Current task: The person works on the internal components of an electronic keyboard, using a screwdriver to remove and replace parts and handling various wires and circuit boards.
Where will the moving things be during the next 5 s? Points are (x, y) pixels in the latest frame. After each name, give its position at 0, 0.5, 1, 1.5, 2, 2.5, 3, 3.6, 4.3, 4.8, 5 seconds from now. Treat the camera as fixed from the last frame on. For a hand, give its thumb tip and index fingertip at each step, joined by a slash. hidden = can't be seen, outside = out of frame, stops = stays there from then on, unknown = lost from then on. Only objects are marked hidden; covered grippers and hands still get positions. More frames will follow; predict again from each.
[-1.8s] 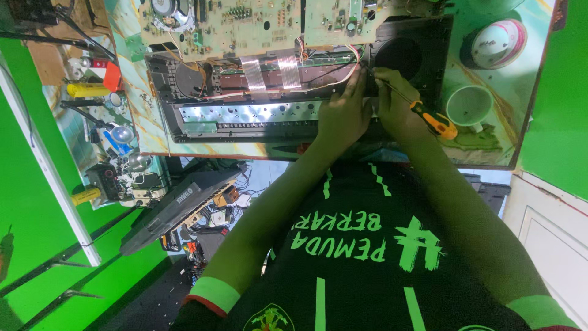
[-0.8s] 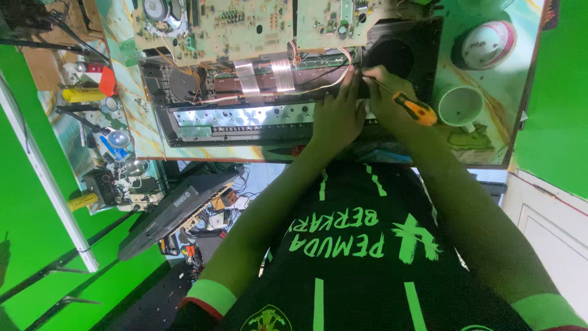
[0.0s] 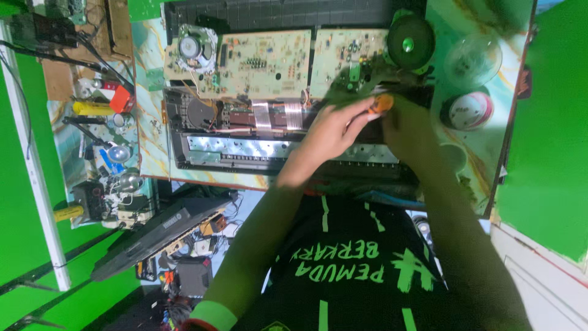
orange and black screwdriver: (379, 106) (382, 102) (381, 110) (370, 95) (383, 98) (370, 93) (381, 94) (378, 88) (390, 62) hidden hidden
left hand: (366, 117)/(372, 97) (377, 121)/(381, 116) (377, 125)/(383, 109) (367, 114)/(371, 101) (374, 109)/(377, 91) (375, 112)/(381, 87) (374, 108)/(381, 92) (372, 104)/(375, 98) (391, 73)/(387, 80) (408, 22)/outside (444, 14)/outside
right hand: (386, 110)/(381, 97) (384, 99)/(371, 84) (382, 112)/(374, 93) (374, 103)/(363, 70) (377, 98)/(384, 81) (379, 94)/(376, 77) (385, 103)/(387, 77) (378, 100)/(385, 78) (389, 72)/(392, 59) (394, 37)/(399, 17) (399, 21)/outside

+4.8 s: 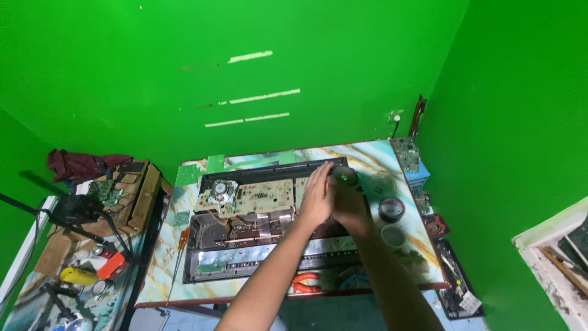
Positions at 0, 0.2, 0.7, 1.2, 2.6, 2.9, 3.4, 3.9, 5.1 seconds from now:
orange and black screwdriver: hidden hidden hidden (326, 161) (323, 163) (324, 161) (322, 186) (321, 213) (317, 215)
left hand: (330, 181)/(329, 162) (349, 179)/(348, 168) (345, 164)/(342, 164) (327, 170)/(325, 158) (326, 170)/(324, 160) (325, 165)/(327, 164) (318, 189)/(320, 187) (320, 220)/(318, 210) (319, 227)/(318, 218)
right hand: (329, 193)/(329, 184) (331, 187)/(335, 173) (331, 181)/(333, 175) (330, 164)/(327, 154) (324, 166)/(324, 160) (323, 160)/(323, 155) (317, 182)/(314, 177) (318, 216)/(319, 206) (314, 210)/(314, 195)

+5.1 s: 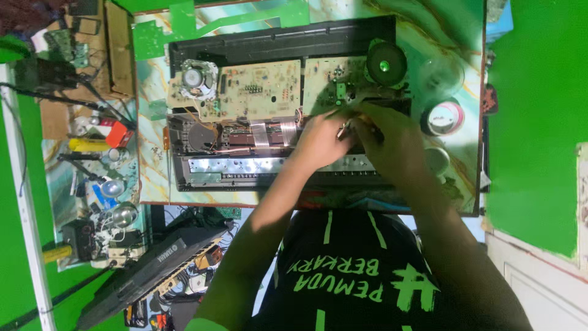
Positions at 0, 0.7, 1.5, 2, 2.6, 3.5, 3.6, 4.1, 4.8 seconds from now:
orange and black screwdriver: (355, 123) (379, 114) (381, 110) (419, 113) (437, 132) (435, 133) (433, 133) (436, 147) (439, 125)
left hand: (353, 133)/(353, 120) (375, 133)/(378, 114) (384, 129)/(380, 117) (379, 121)/(383, 103) (347, 124)/(348, 115) (349, 146)/(356, 134) (349, 146)/(355, 136) (346, 137)/(354, 127) (354, 140)/(359, 127)
right hand: (354, 122)/(358, 99) (369, 118)/(369, 106) (410, 142)/(406, 116) (375, 137)/(372, 138) (380, 131)/(377, 130) (377, 131)/(376, 130) (376, 132)/(376, 131) (376, 137)/(377, 135) (377, 132)/(377, 128)

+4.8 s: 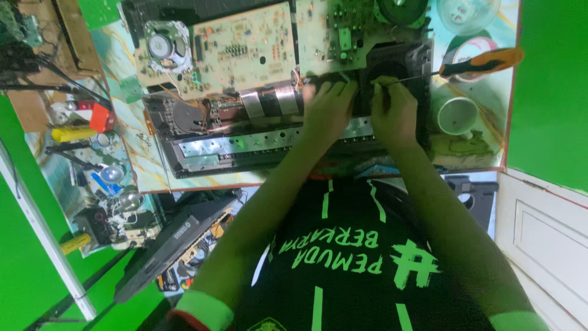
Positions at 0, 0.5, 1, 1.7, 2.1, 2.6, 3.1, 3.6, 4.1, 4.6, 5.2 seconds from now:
orange and black screwdriver: (450, 70) (343, 24) (370, 74) (419, 96) (405, 114) (417, 144) (364, 152) (363, 137) (364, 134) (363, 133) (334, 82)
left hand: (351, 100)/(355, 84) (357, 93)/(360, 90) (359, 118)/(358, 122) (397, 128)/(398, 117) (376, 150)/(383, 141) (295, 139)/(284, 115) (294, 129)/(301, 110) (294, 118)/(299, 107) (285, 115)/(299, 99) (287, 118)/(297, 100) (296, 114)/(284, 71)
right hand: (377, 88)/(376, 83) (340, 132)/(341, 133) (364, 126)/(367, 119) (447, 130)/(446, 118) (367, 186)/(358, 164) (338, 142)/(333, 135) (319, 116)/(319, 107) (320, 115)/(320, 108) (317, 111)/(315, 101) (314, 110)/(312, 100) (315, 103)/(318, 99)

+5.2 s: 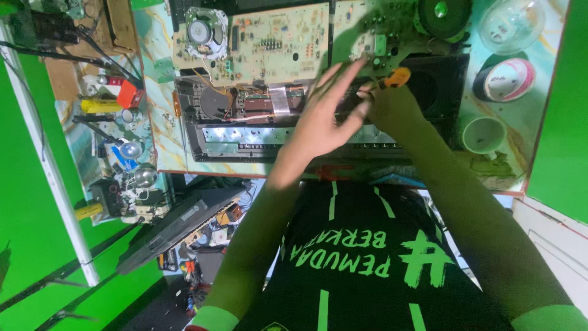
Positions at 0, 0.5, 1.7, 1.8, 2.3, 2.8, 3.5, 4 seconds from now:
orange and black screwdriver: (390, 82) (365, 83) (337, 81) (335, 83) (338, 83) (339, 78) (323, 79) (338, 73)
left hand: (363, 107)/(362, 62) (365, 92)/(369, 68) (341, 90)/(332, 67) (341, 93)/(336, 70) (341, 94)/(339, 75) (340, 94)/(337, 71) (332, 94)/(327, 65) (339, 91)/(342, 70)
right hand: (366, 101)/(369, 97) (405, 82)/(399, 61) (333, 94)/(329, 71) (330, 89)/(319, 63) (325, 99)/(335, 75) (328, 93)/(330, 68) (323, 96)/(324, 71) (300, 84)/(308, 42)

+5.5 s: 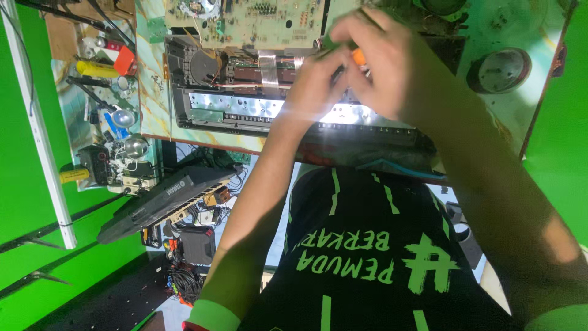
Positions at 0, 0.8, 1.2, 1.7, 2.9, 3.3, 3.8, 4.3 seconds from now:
orange and black screwdriver: (357, 59) (337, 40) (341, 52) (354, 52) (398, 43) (404, 42) (400, 38) (415, 39)
left hand: (352, 67)/(353, 48) (348, 60)/(346, 43) (344, 77)/(351, 65) (348, 68)/(346, 62) (358, 59)/(363, 45) (363, 84)/(365, 74) (359, 79)/(364, 70) (356, 77)/(360, 67)
right hand: (347, 55)/(353, 44) (344, 62)/(334, 30) (326, 62)/(339, 20) (341, 57)/(337, 39) (378, 65)/(376, 64) stops

